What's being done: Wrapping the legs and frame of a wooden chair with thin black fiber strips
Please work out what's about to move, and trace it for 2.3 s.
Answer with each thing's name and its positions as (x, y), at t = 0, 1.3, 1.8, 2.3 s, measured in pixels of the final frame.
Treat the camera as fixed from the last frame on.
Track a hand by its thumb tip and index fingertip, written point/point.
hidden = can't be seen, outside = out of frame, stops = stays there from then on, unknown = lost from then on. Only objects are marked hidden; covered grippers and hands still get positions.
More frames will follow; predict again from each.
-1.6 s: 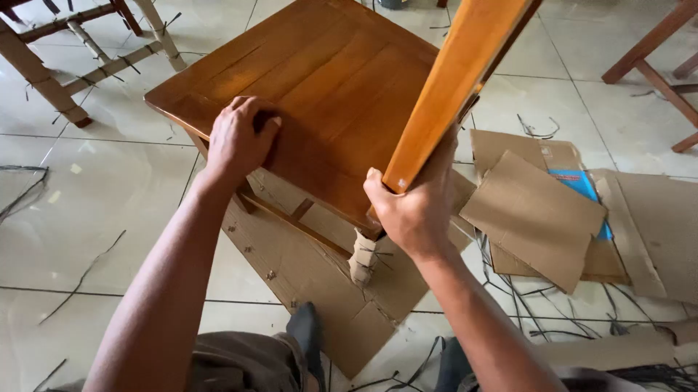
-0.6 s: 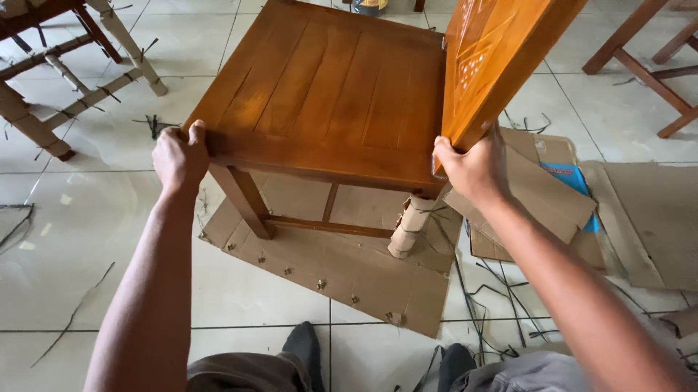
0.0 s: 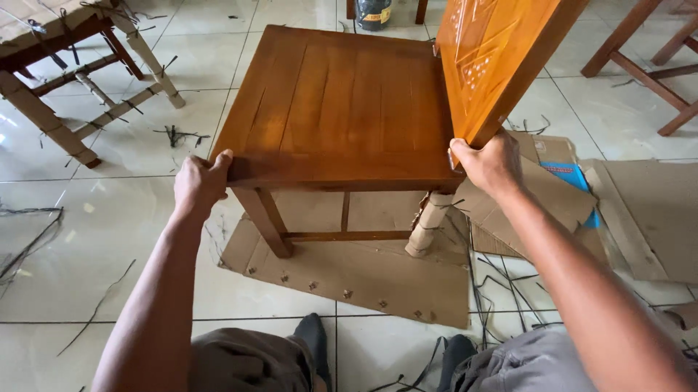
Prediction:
varnished wooden chair: (349, 103) (350, 139) stops
large stapled cardboard sheet: (349, 261) (369, 271) stops
wide cardboard strip: (599, 342) (599, 342) (599, 342) (621, 352)
left hand: (229, 156)/(213, 173) (357, 209)/(357, 201) (472, 305)/(474, 292) (539, 324)/(542, 316)
right hand: (454, 145)/(471, 140) (476, 184)/(497, 209) (544, 275)/(544, 266) (570, 359)/(579, 356)

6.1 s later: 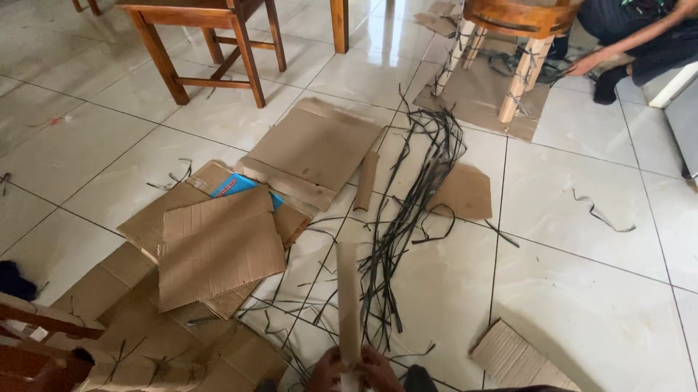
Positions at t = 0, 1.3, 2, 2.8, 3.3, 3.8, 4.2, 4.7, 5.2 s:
wide cardboard strip: (348, 305) (339, 303) (338, 262) (339, 279) (340, 289) (306, 349) (311, 362) (318, 381) (318, 381)
narrow folded cardboard strip: (366, 181) (366, 181) (366, 181) (374, 204) (368, 247) (350, 279) (302, 271) (238, 348) (241, 350)
left hand: (344, 366)/(349, 348) (349, 336)/(324, 324) (348, 298)/(321, 289) unknown
right hand: (357, 366)/(352, 353) (378, 363)/(380, 363) (363, 231)/(370, 218) (365, 225)/(365, 221) (361, 269)/(368, 268) (350, 321)/(346, 325) (278, 366)/(274, 345) outside outside

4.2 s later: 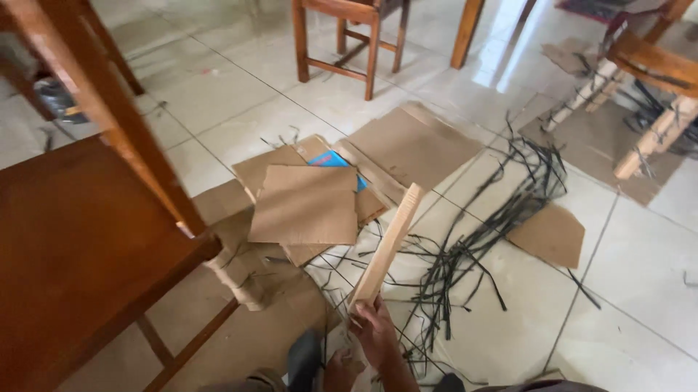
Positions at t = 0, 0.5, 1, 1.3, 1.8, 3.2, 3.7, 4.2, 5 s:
narrow folded cardboard strip: (386, 250) (313, 288) (316, 291) (323, 293) (283, 317) (207, 349) (204, 339) (208, 346) (203, 348)
left hand: (359, 372)/(352, 370) (302, 322)/(308, 314) (305, 317)/(312, 312) (309, 328)/(311, 325) (266, 351)/(277, 354) outside/(182, 389) (162, 386)/(135, 358) (176, 382)/(153, 368) (165, 376)/(142, 359)
right hand: (361, 307)/(359, 291) (310, 360)/(320, 337) (318, 343)/(326, 320) (316, 346)/(332, 336) (287, 367)/(286, 355) (230, 342)/(204, 331) (217, 323)/(190, 320) (206, 331)/(197, 324) (203, 332)/(186, 323)

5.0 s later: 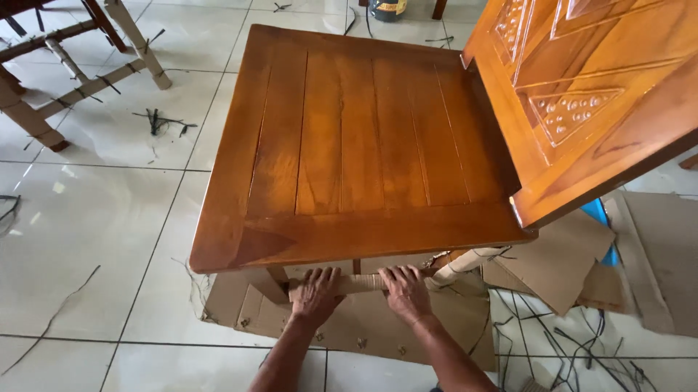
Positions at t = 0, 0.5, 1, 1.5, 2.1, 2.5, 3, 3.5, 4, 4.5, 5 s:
narrow folded cardboard strip: (358, 284) (363, 284) (363, 287) (362, 280) (364, 282) (369, 283) (367, 291) (372, 295) (369, 296) stops
left hand: (342, 295)/(336, 270) (341, 291)/(338, 273) (345, 295)/(341, 275) (343, 291)/(344, 271) (342, 293)/(338, 275) (363, 292)/(343, 287) (362, 294)/(341, 293) (371, 304)/(361, 276) (388, 297)/(388, 271) (394, 298)/(390, 286) (396, 302)/(392, 289)
right hand: (389, 285)/(382, 268) (398, 283)/(386, 264) (395, 289)/(385, 268) (396, 285)/(386, 265) (394, 287)/(391, 273) (398, 291)/(395, 277) (384, 289)/(391, 279) (390, 292)/(391, 277) (399, 297)/(404, 276) (508, 343)/(515, 345) (527, 339)/(522, 334)

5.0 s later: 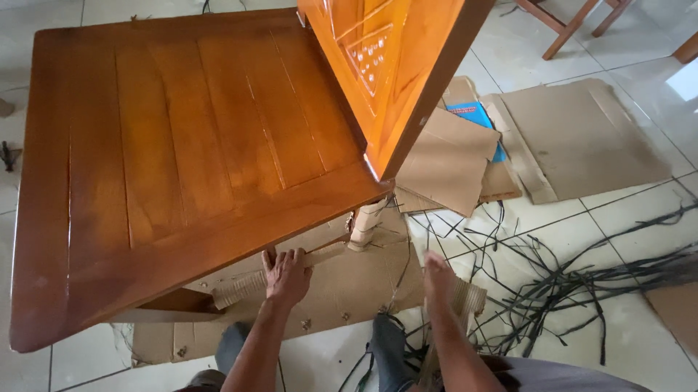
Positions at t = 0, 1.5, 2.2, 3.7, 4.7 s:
narrow folded cardboard strip: (275, 274) (267, 280) (261, 283) stops
thin black fiber strip: (406, 267) (328, 245) (323, 254) (316, 262) (321, 250)
left hand: (307, 269)/(302, 258) (310, 266)/(296, 249) (302, 262)/(300, 251) (305, 251)/(301, 242) (299, 244)/(295, 236)
right hand: (428, 261)/(426, 258) (323, 255)/(319, 261) (323, 251)/(322, 260) (320, 258)/(313, 264) (317, 241)/(321, 245)

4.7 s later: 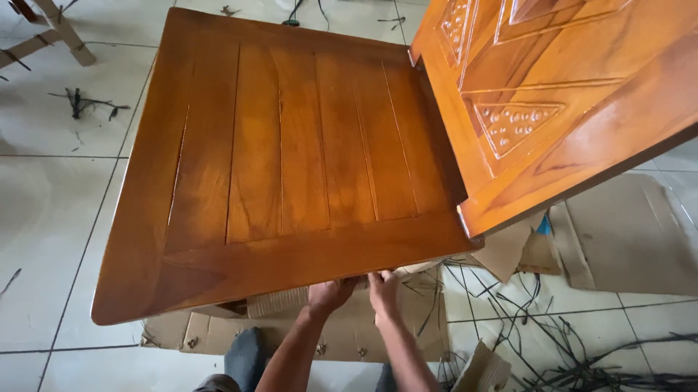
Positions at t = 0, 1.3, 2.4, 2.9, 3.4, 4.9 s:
left hand: (356, 269)/(353, 259) (357, 274)/(348, 250) (360, 275)/(347, 248) (361, 275)/(348, 248) (365, 272)/(357, 265) (368, 279)/(365, 276)
right hand: (371, 269)/(371, 273) (377, 293)/(377, 286) (367, 302)/(362, 298) (365, 306)/(364, 300) (375, 295)/(375, 299) (376, 290)/(379, 282)

